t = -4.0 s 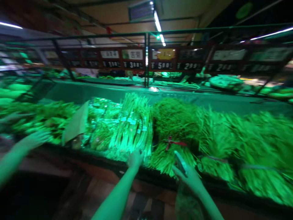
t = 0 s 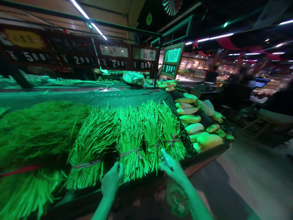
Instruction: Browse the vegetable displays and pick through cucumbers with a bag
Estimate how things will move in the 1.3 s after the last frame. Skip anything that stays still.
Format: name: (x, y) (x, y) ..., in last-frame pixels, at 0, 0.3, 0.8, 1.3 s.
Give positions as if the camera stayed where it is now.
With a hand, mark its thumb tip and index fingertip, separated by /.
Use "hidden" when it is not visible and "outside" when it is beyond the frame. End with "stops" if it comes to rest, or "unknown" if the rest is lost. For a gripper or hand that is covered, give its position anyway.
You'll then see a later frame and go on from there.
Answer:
smartphone: (167, 160) (141, 161) (160, 141) (167, 124)
clear plastic produce bag: (177, 198) (156, 195) (163, 173) (161, 150)
right hand: (160, 165)/(160, 159) (135, 169)/(136, 160) (152, 145)/(155, 134) (160, 121)/(160, 123)

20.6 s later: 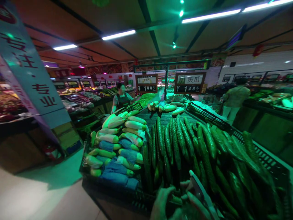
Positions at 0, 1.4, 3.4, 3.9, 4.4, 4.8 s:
smartphone: (201, 193) (188, 179) hidden hidden outside outside
clear plastic produce bag: (192, 213) (183, 210) hidden hidden hidden outside
left hand: (175, 202)/(172, 189) (161, 183)/(163, 188) (177, 184)/(179, 189) (177, 184)/(179, 189) (177, 184)/(178, 189) (177, 183)/(176, 189)
right hand: (189, 187)/(187, 173) (178, 175)/(187, 167) unknown

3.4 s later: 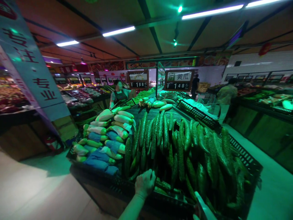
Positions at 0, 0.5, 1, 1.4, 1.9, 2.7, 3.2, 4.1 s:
smartphone: hidden hidden (212, 207) (246, 214) (256, 187) (224, 137) (235, 159) (247, 184)
clear plastic produce bag: hidden hidden hidden outside outside (250, 167) (261, 183) (284, 218)
left hand: (151, 173)/(152, 178) (151, 173)/(152, 177) (151, 173)/(151, 178) (151, 172)/(150, 177) (150, 172)/(150, 178) (149, 174)/(149, 174) (191, 180)/(190, 174) (209, 175)/(211, 170)

